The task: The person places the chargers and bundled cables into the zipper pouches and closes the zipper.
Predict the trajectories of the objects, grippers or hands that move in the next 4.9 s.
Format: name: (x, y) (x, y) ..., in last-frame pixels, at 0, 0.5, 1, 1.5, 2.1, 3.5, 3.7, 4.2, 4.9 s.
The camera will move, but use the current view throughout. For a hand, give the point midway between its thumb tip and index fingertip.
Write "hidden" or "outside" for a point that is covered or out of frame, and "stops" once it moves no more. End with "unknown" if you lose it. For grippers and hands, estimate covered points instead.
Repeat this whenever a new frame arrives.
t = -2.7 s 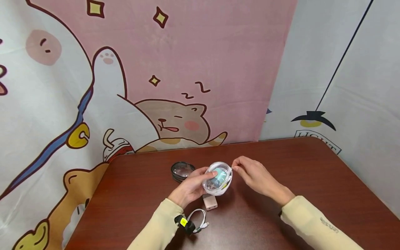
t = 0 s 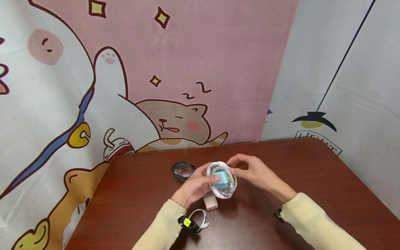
clear pouch with white zipper holding a teal charger: (221, 180) (221, 181) (224, 182) (223, 176) (222, 175) (222, 172) (223, 175) (221, 173) (220, 171)

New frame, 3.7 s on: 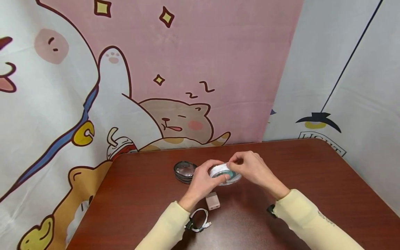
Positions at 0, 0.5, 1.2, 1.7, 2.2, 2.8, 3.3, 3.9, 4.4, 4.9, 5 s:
right hand: (234, 166) (233, 166) (239, 164) (238, 165) (238, 166) (242, 168) (238, 167) (242, 167) stops

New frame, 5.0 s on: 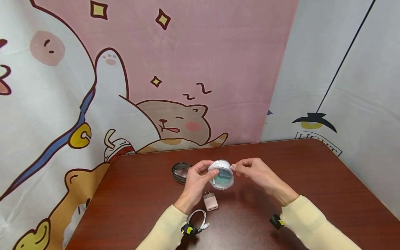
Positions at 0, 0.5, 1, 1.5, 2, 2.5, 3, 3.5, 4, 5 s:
clear pouch with white zipper holding a teal charger: (221, 174) (223, 173) (223, 171) (230, 168) (253, 173) (271, 177) stops
left hand: (222, 169) (223, 165) (220, 162) (222, 163) (209, 164) (196, 164) (180, 165) (174, 165) (182, 170) (192, 173)
right hand: (238, 170) (238, 163) (236, 164) (240, 161) (259, 164) (272, 166) (274, 167) (274, 162) (275, 162) (273, 167)

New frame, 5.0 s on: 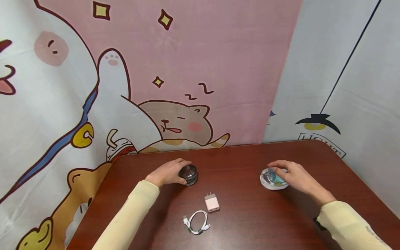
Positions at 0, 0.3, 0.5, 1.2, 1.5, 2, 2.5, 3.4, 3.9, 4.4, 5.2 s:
clear pouch with black zipper: (188, 174) (186, 175) (186, 176) (190, 184) (192, 187) (193, 190) (197, 190) (193, 189) stops
right hand: (275, 168) (272, 168) (267, 168) (247, 174) (241, 177) (235, 182) (220, 182) (210, 185) (210, 186) (210, 186) (208, 209)

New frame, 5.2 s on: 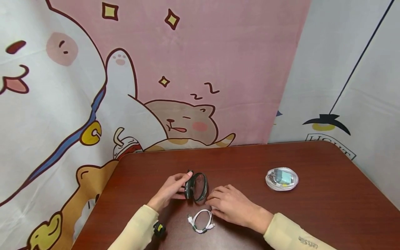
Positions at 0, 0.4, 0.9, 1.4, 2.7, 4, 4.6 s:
coiled white cable: (201, 222) (201, 222) (201, 221) (203, 223) (214, 190) (205, 190) (203, 191)
right hand: (213, 209) (212, 219) (214, 223) (218, 223) (227, 191) (217, 187) (212, 188)

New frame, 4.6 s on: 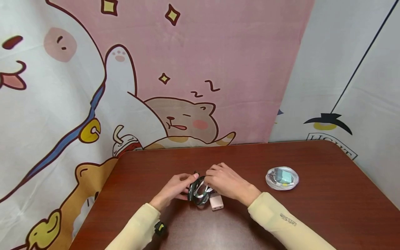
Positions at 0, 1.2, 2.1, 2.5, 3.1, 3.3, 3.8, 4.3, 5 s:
right hand: (212, 187) (216, 189) (213, 187) (214, 186) (214, 185) (216, 185) (220, 196) (220, 202) (225, 200)

